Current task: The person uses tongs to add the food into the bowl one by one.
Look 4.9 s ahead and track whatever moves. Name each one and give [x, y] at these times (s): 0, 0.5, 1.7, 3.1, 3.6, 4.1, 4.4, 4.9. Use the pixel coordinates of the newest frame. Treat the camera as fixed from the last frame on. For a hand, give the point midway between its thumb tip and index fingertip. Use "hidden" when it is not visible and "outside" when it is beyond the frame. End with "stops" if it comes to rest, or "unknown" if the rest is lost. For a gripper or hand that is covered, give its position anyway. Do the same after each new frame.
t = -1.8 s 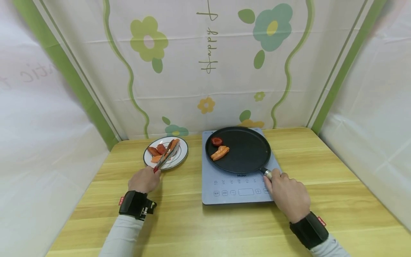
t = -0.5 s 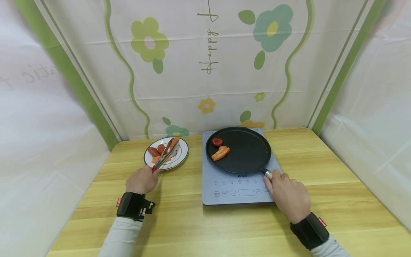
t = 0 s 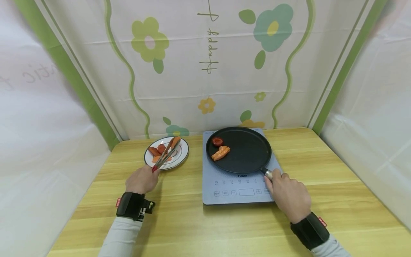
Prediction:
metal tongs with red handles: [164, 156] [165, 156] [166, 154] [167, 153] [169, 152] [171, 152] [172, 151] [175, 151]
orange striped meat slice: [175, 142] [176, 141] [177, 139] [181, 137] [184, 136] [186, 135] [187, 134] [190, 134]

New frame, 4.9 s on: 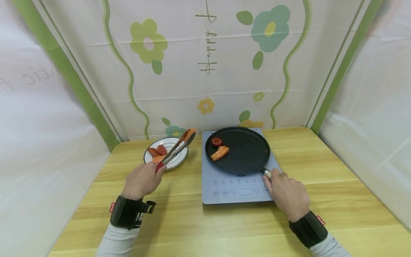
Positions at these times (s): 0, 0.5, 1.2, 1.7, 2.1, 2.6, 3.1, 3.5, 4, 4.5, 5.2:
metal tongs with red handles: [174, 151] [178, 152] [185, 154] [192, 154] [198, 156] [206, 160] [211, 165] stops
orange striped meat slice: [189, 134] [194, 135] [204, 136] [211, 138] [217, 140] [226, 145] [230, 151] [232, 156] [232, 158] stops
left hand: [159, 176] [162, 176] [167, 179] [172, 180] [177, 181] [185, 184] [189, 187] [190, 189] [191, 188] stops

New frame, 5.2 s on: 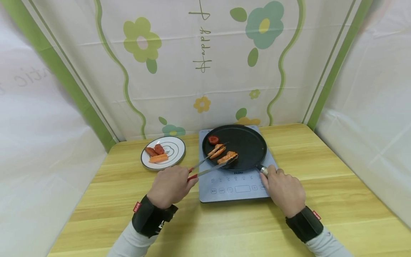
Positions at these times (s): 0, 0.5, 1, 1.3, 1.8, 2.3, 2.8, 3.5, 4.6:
metal tongs with red handles: [209, 163] [204, 161] [198, 161] [193, 162] [180, 161] [165, 157] [158, 159] [153, 159] [157, 157]
left hand: [190, 187] [183, 186] [175, 187] [171, 189] [159, 192] [152, 190] [149, 189] [146, 184] [149, 179]

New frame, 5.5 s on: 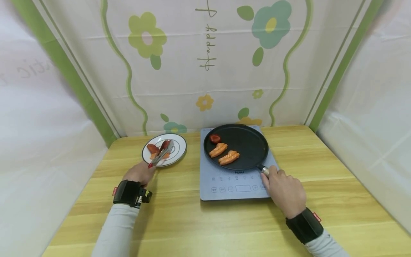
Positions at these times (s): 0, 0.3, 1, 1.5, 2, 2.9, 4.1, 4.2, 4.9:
metal tongs with red handles: [161, 154] [161, 155] [161, 156] [161, 156] [161, 153] [162, 150] [165, 145] [166, 145] [173, 142]
dark red food piece: [165, 145] [168, 144] [169, 143] [170, 142] [171, 139] [173, 134] [178, 129] [179, 128] [186, 126]

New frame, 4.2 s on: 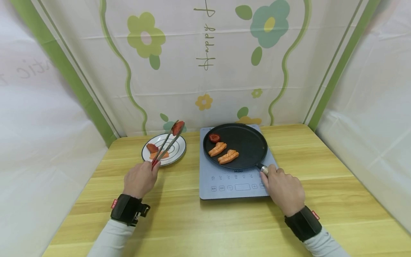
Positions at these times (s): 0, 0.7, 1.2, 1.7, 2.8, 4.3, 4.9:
metal tongs with red handles: [165, 145] [173, 141] [180, 140] [188, 141] [203, 139] [216, 139] [217, 140]
dark red food piece: [178, 128] [185, 126] [193, 124] [202, 124] [217, 125] [228, 128] [228, 129]
left hand: [153, 171] [157, 170] [165, 169] [173, 167] [189, 165] [203, 160] [204, 160]

